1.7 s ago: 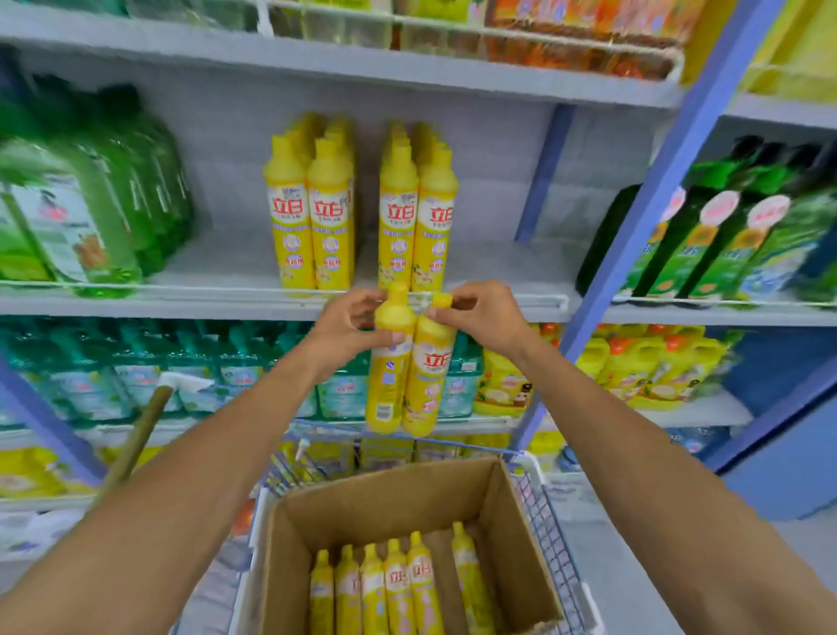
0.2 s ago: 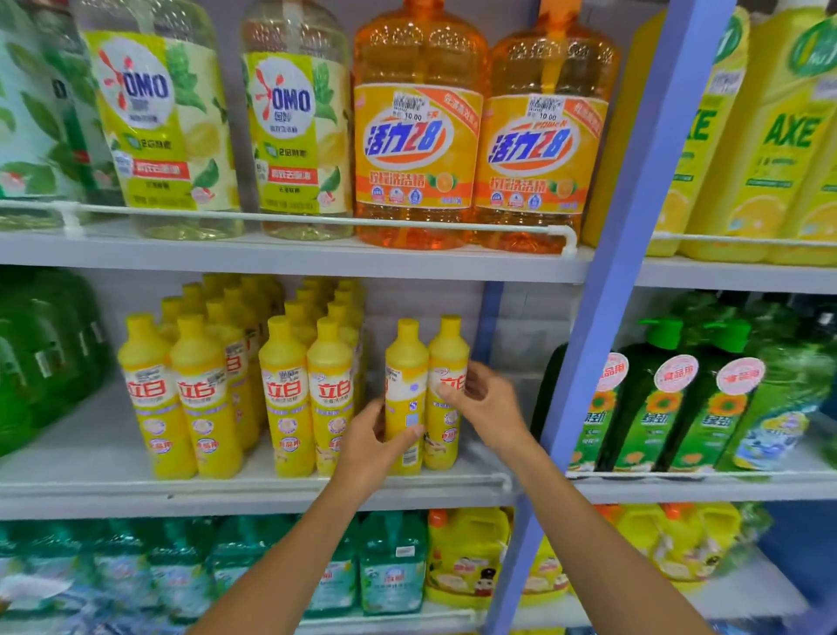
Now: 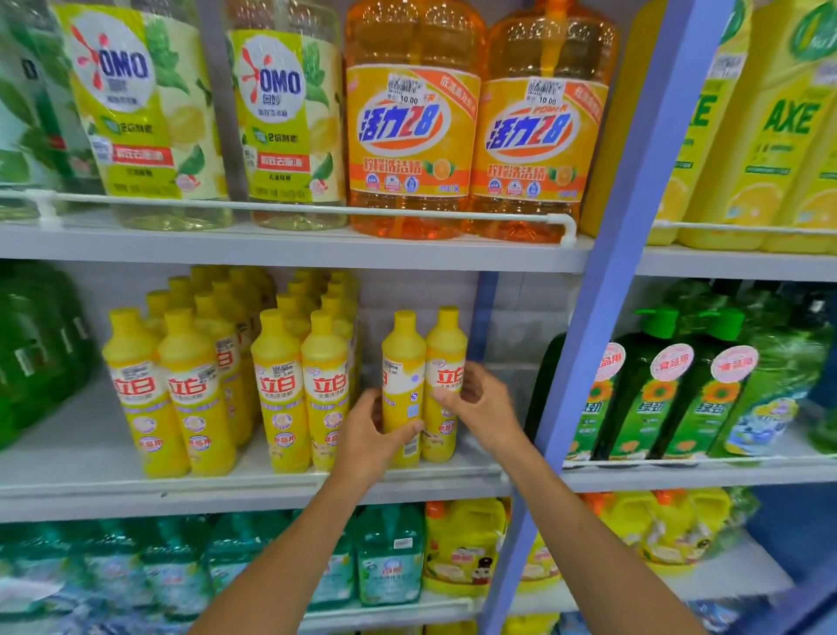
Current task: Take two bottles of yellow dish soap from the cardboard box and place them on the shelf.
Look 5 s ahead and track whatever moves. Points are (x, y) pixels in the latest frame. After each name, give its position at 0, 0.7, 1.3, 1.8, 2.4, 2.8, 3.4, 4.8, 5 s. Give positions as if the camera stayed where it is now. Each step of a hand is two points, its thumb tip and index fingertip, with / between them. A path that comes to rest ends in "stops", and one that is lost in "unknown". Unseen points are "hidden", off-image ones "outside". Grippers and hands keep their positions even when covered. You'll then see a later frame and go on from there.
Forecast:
yellow dish soap bottle: (403, 388) (406, 383) (403, 376) (398, 344) (399, 320) (401, 322) (403, 323) stops
yellow dish soap bottle: (443, 385) (447, 381) (445, 379) (433, 347) (431, 323) (434, 323) stops
left hand: (424, 424)/(399, 397) (424, 430)/(392, 412) (420, 425)/(394, 409) (413, 378)/(392, 377) (414, 360)/(398, 353) (416, 360)/(399, 352) (416, 364)/(397, 354) (387, 558)/(362, 486) outside/(290, 600)
right hand: (435, 396)/(448, 370) (431, 435)/(445, 407) (421, 428)/(445, 413) (412, 386)/(428, 377) (415, 363)/(430, 357) (415, 365)/(433, 359) (417, 369)/(434, 360) (400, 545)/(431, 479) outside/(376, 578)

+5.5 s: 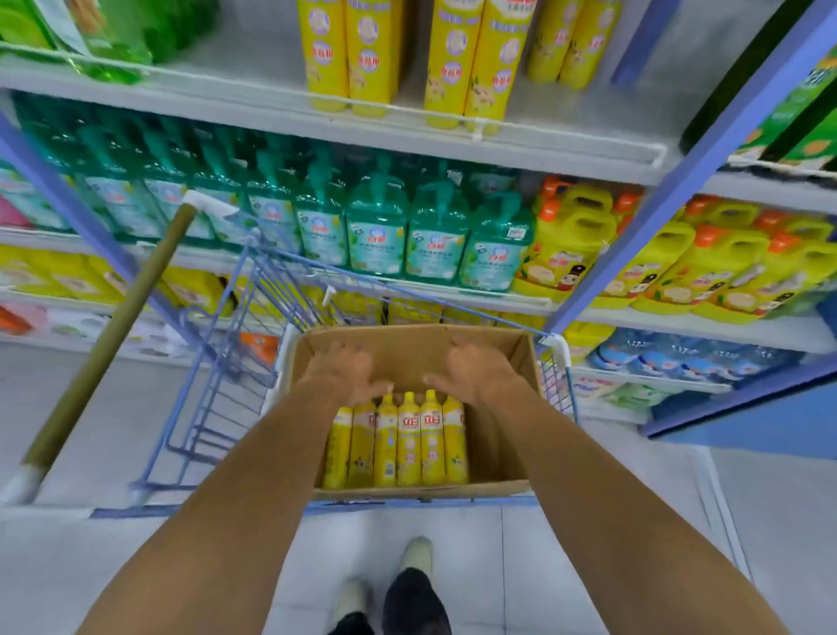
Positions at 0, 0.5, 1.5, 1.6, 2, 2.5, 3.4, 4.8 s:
yellow dish soap bottle: (337, 445) (337, 445) (348, 427) (348, 428) (347, 436) (362, 384) (473, 78) outside
yellow dish soap bottle: (455, 439) (455, 439) (460, 437) (461, 438) (460, 442) (445, 391) (540, 149) outside
left hand: (392, 383)/(364, 352) (383, 412)/(361, 386) (358, 408)/(352, 406) (362, 409)/(354, 408) (358, 407)/(353, 409) (366, 376)/(366, 363) (484, 28)/(483, 7) outside
right hand: (425, 374)/(450, 357) (438, 404)/(452, 390) (450, 416)/(461, 411) (451, 419)/(463, 412) (444, 420)/(459, 418) (438, 389)/(452, 376) (526, 131)/(550, 98) (650, 3)/outside

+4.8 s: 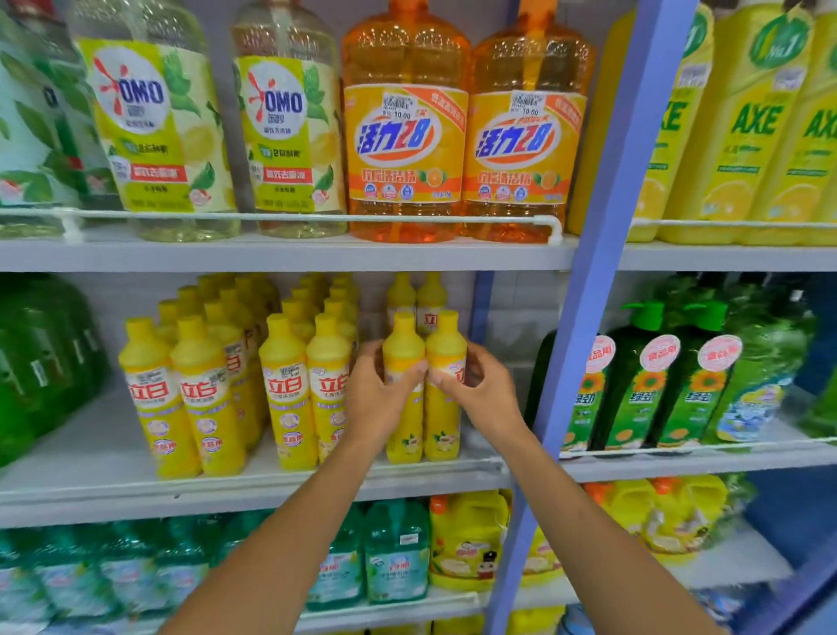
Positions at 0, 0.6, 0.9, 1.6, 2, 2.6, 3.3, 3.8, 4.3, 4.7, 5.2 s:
yellow dish soap bottle: (404, 389) (406, 386) (408, 386) (405, 382) (404, 373) (401, 345) (400, 345) (400, 344) (408, 349) stops
yellow dish soap bottle: (445, 386) (446, 385) (447, 385) (445, 383) (443, 375) (434, 345) (434, 344) (432, 343) (439, 347) stops
left hand: (422, 359)/(401, 347) (416, 393)/(393, 370) (420, 403)/(397, 376) (418, 403)/(392, 378) (422, 408)/(396, 389) (418, 369)/(399, 366) (416, 379)/(397, 365) (424, 391)/(408, 380) (404, 505)/(374, 448) outside/(200, 604) outside
right hand: (436, 378)/(449, 353) (428, 413)/(456, 383) (435, 422)/(454, 388) (430, 429)/(453, 402) (423, 418)/(446, 398) (419, 380)/(436, 371) (415, 378)/(436, 367) (431, 373)/(439, 370) (407, 485)/(431, 433) outside/(281, 570) outside

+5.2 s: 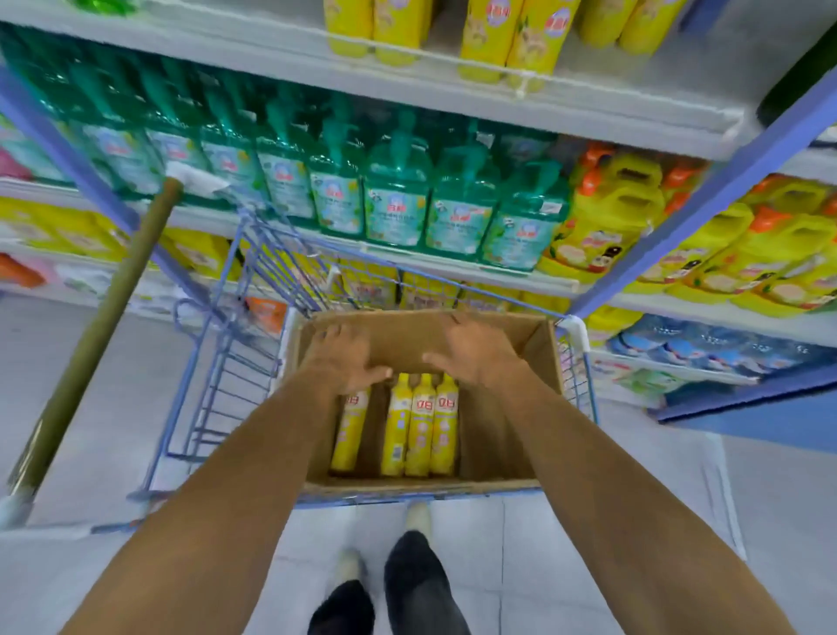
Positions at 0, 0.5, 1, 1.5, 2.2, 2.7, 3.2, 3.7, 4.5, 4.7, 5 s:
yellow dish soap bottle: (351, 426) (351, 426) (354, 419) (371, 408) (409, 284) (548, 64) outside outside outside outside outside
yellow dish soap bottle: (445, 424) (445, 424) (444, 421) (439, 419) (469, 299) (634, 102) outside outside outside outside outside
left hand: (389, 367)/(359, 326) (382, 396)/(361, 371) (373, 400)/(360, 390) (389, 399)/(367, 379) (432, 276)/(405, 236) (617, 22)/outside outside outside (669, 46)/(634, 7) (659, 56)/(628, 19) (658, 47)/(630, 10)
right hand: (423, 355)/(443, 321) (441, 395)/(460, 386) (438, 398)/(454, 395) (431, 405)/(442, 392) (460, 288)/(489, 259) (623, 62)/(669, 7) outside outside outside (696, 21)/outside (675, 25)/outside

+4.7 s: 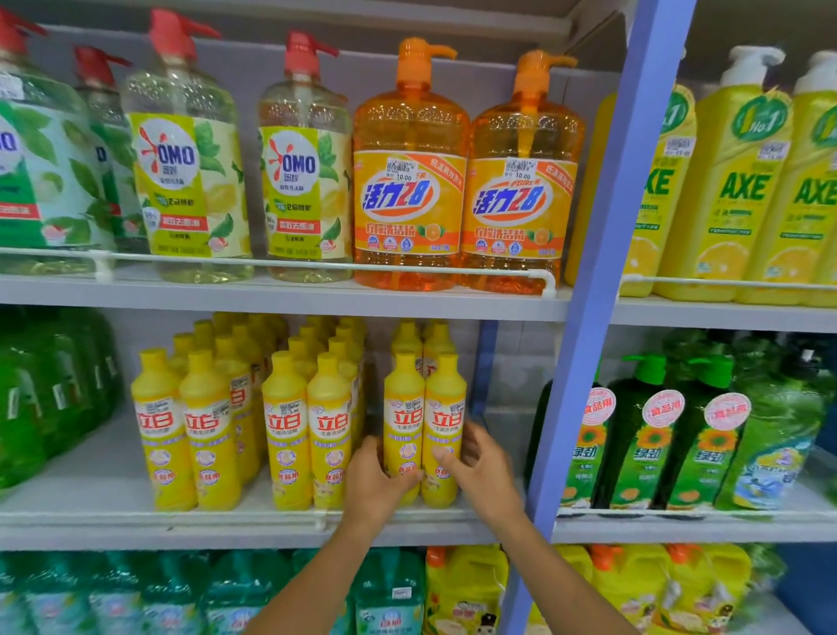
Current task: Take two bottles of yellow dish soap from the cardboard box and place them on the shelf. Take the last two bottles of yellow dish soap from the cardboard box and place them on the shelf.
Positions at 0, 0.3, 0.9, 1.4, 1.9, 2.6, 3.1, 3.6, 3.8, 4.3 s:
yellow dish soap bottle: (403, 427) (404, 420) (403, 402) (403, 396) (404, 393) (407, 365) stops
yellow dish soap bottle: (442, 429) (441, 421) (438, 403) (438, 400) (437, 397) (443, 366) stops
left hand: (423, 476)/(396, 452) (423, 466)/(398, 443) (420, 441)/(398, 428) (420, 438)/(398, 425) (422, 443)/(400, 425) (361, 604)/(342, 518) outside outside outside outside
right hand: (433, 457)/(448, 428) (425, 455)/(442, 427) (423, 442)/(438, 427) (417, 440)/(436, 425) (421, 440)/(438, 428) (378, 581)/(413, 505) outside outside outside outside

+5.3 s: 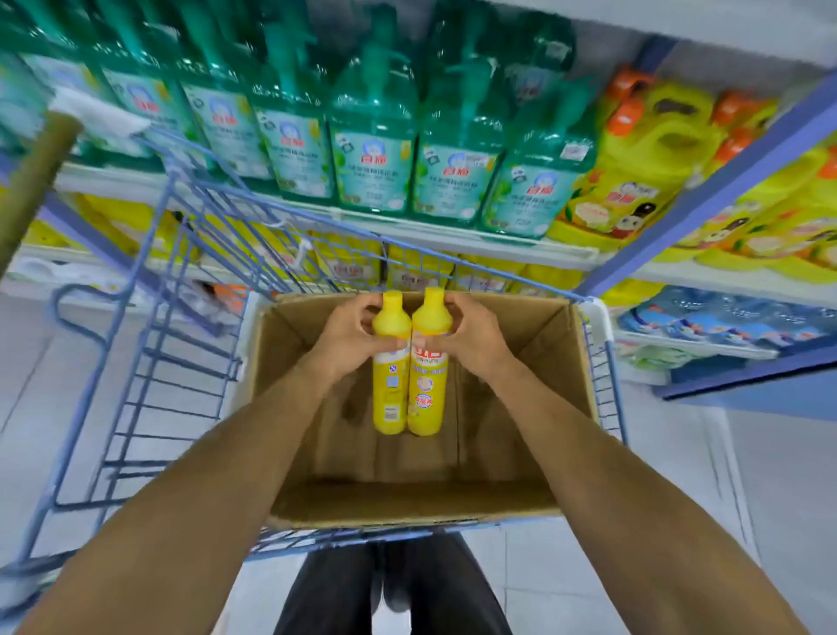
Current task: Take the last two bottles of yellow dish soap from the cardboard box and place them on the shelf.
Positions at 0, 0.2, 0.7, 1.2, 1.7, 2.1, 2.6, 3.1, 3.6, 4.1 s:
yellow dish soap bottle: (391, 364) (409, 291) outside outside outside outside outside outside outside outside
yellow dish soap bottle: (429, 363) (463, 291) outside outside outside outside outside outside outside outside
left hand: (404, 351)/(388, 315) (431, 273)/(404, 219) outside outside outside outside outside outside outside outside
right hand: (414, 343)/(435, 307) (443, 263)/(475, 211) outside outside outside outside outside outside outside outside

